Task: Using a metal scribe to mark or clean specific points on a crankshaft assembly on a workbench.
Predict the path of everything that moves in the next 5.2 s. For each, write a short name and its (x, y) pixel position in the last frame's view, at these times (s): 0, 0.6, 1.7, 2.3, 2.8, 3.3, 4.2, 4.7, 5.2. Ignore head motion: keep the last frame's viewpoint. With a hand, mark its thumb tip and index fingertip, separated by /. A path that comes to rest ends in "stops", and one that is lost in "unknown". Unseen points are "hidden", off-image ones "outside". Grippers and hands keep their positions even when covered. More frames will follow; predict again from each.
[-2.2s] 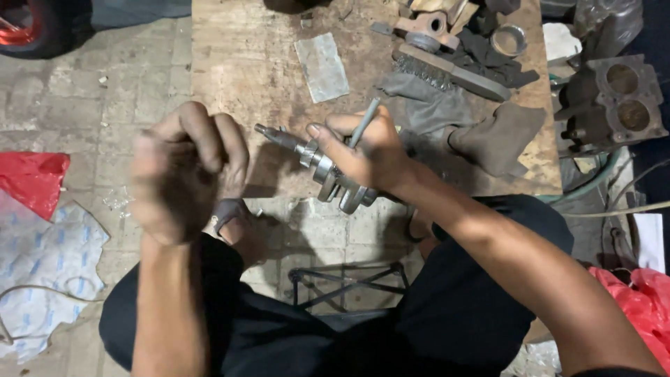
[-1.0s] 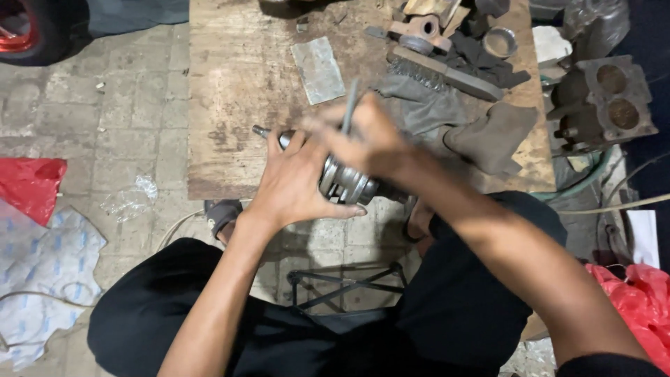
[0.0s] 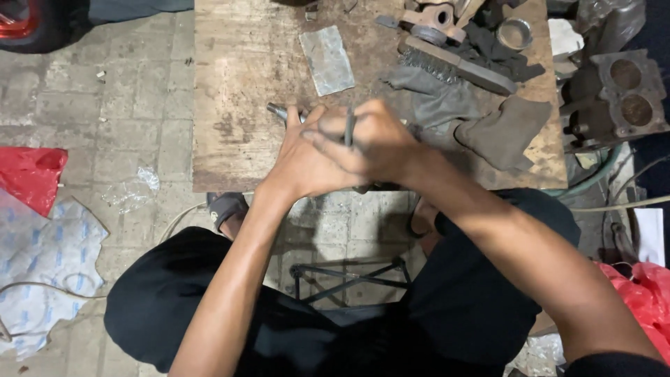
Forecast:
thin gray metal scribe rod: (349, 131) (357, 109) (353, 110) (363, 97) (361, 105) (362, 101) (360, 102) (358, 99) (380, 65)
left hand: (365, 173)/(350, 132) (383, 177)/(360, 136) (375, 163)/(360, 152) (387, 175)/(364, 114) (384, 191)/(361, 137) (384, 186)/(358, 140) (378, 182)/(357, 133) (387, 174)/(361, 120) (385, 180)/(355, 123)
right hand: (312, 138)/(329, 150) (316, 114)/(334, 131) (315, 116)/(339, 144) (320, 104)/(341, 135) (315, 117)/(349, 138) (313, 113)/(352, 136) (321, 115)/(356, 133) (318, 108)/(322, 133) (339, 67)/(355, 101)

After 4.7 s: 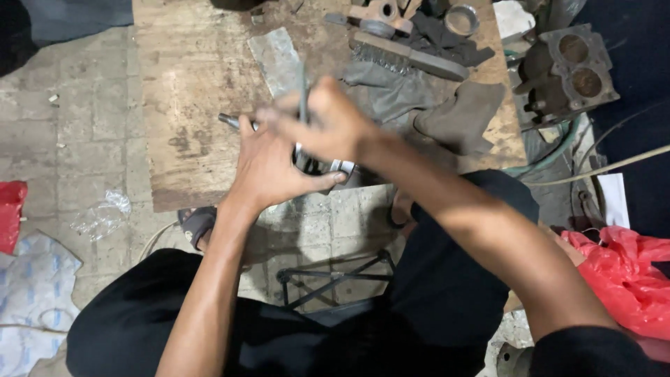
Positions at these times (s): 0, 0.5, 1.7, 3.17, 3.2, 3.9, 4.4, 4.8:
steel crankshaft assembly: (306, 158) (310, 153) (303, 172) (305, 177) (304, 177) (303, 176) (304, 171) (304, 168)
thin gray metal scribe rod: (304, 101) (321, 64) (310, 122) (318, 114) (318, 106) (323, 101) (328, 91) (330, 84)
left hand: (345, 173)/(315, 121) (344, 179)/(310, 125) (336, 193)/(317, 130) (332, 207)/(300, 122) (331, 208)/(299, 123) (330, 213)/(297, 140) (331, 211)/(298, 141) (333, 206)/(299, 141)
right hand: (263, 115)/(273, 138) (279, 71)/(302, 103) (263, 142)/(289, 154) (269, 126)/(295, 150) (269, 131)/(296, 153) (268, 123)/(299, 148) (279, 106)/(302, 133) (281, 96)/(307, 127)

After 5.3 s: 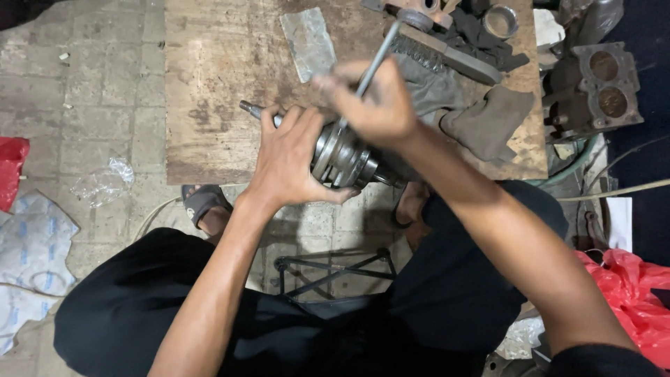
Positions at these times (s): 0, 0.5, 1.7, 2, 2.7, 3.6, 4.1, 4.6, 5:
thin gray metal scribe rod: (372, 70) (350, 96) (360, 74) (346, 91) (348, 87) (367, 68) (341, 99) (363, 64) (362, 66)
left hand: (355, 195)/(331, 120) (356, 189)/(336, 111) (365, 181)/(337, 100) (362, 183)/(339, 112) (363, 178)/(337, 101) (364, 180)/(335, 113) (361, 175)/(342, 128) (366, 177)/(336, 111) (362, 179)/(338, 116)
right hand: (319, 77)/(338, 111) (301, 114)/(335, 139) (306, 85)/(333, 118) (295, 105)/(332, 131) (300, 99)/(328, 130) (318, 67)/(353, 103) (296, 106)/(300, 120) (313, 68)/(343, 103) (316, 75)/(335, 105)

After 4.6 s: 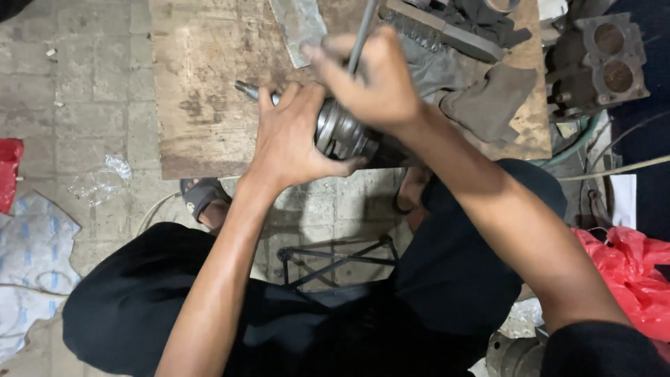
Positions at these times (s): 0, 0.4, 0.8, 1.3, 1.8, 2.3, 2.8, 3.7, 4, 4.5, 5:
thin gray metal scribe rod: (359, 42) (358, 44) (356, 45) (328, 87) (346, 62) (348, 57) (341, 77) (358, 56) (356, 45) (337, 80) (365, 40)
left hand: (366, 162)/(332, 94) (363, 164)/(335, 99) (361, 165)/(334, 104) (356, 158)/(336, 135) (362, 157)/(335, 86) (360, 155)/(336, 80) (359, 158)/(341, 110) (367, 156)/(337, 80) (365, 156)/(334, 81) (356, 148)/(332, 136) (370, 154)/(336, 92)
right hand: (306, 48)/(340, 85) (310, 56)/(331, 87) (310, 55)/(337, 86) (285, 100)/(325, 124) (307, 67)/(333, 104) (305, 61)/(331, 97) (291, 86)/(312, 112) (305, 60)/(337, 95) (304, 49)/(348, 82) (287, 90)/(313, 117) (314, 40)/(345, 77)

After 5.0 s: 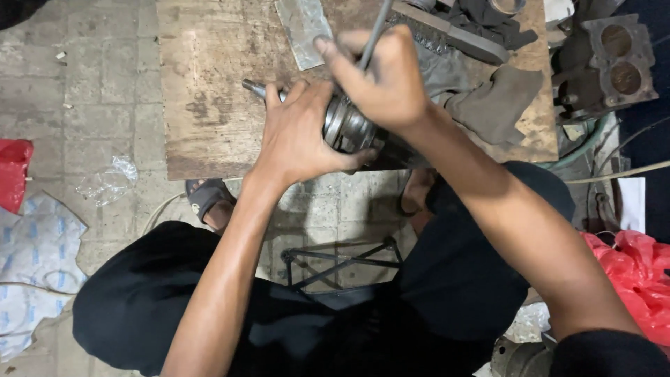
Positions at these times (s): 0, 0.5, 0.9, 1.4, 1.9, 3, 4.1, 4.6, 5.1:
thin gray metal scribe rod: (372, 42) (358, 63) (351, 75) (362, 45) (356, 59) (352, 72) (342, 70) (359, 45) (352, 77)
left hand: (376, 156)/(342, 94) (372, 158)/(344, 80) (359, 158)/(345, 108) (375, 157)/(339, 83) (376, 154)/(349, 85) (369, 155)/(352, 110) (369, 155)/(344, 99) (375, 151)/(341, 83) (361, 150)/(348, 117)
right hand: (321, 43)/(352, 79) (306, 78)/(338, 110) (300, 79)/(335, 110) (311, 50)/(340, 86) (299, 77)/(330, 106) (300, 90)/(335, 117) (296, 91)/(326, 119) (309, 50)/(344, 85) (298, 83)/(315, 112)

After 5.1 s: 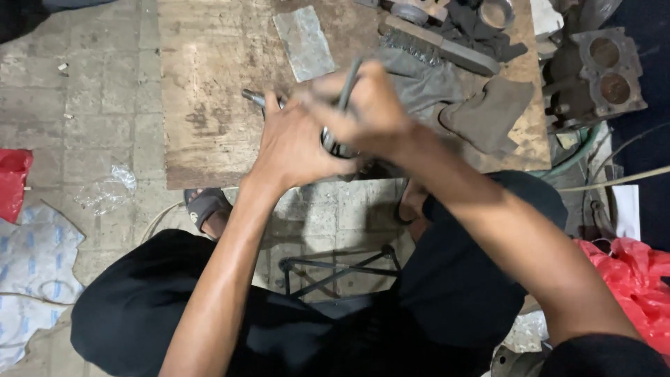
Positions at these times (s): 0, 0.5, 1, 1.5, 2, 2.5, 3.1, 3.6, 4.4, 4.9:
steel crankshaft assembly: (332, 140) (333, 136) (334, 132) (332, 144) (334, 137) (333, 145) (328, 157) stops
thin gray metal scribe rod: (348, 89) (349, 75) (367, 50) (337, 99) (356, 56) (399, 49) (365, 65) (367, 61) (344, 91) (354, 73)
left hand: (357, 159)/(345, 127) (371, 160)/(346, 89) (373, 158)/(341, 97) (353, 161)/(333, 150) (367, 161)/(337, 99) (359, 185)/(327, 117) (356, 197)/(326, 122) (356, 194)/(321, 127) (357, 195)/(327, 133) (357, 192)/(330, 115)
right hand: (295, 96)/(312, 123) (303, 85)/(319, 111) (316, 56)/(341, 87) (293, 111)/(322, 132) (315, 62)/(341, 95) (348, 35)/(369, 79) (314, 80)/(344, 114) (319, 72)/(343, 108) (298, 108)/(316, 137) (308, 87)/(333, 119)

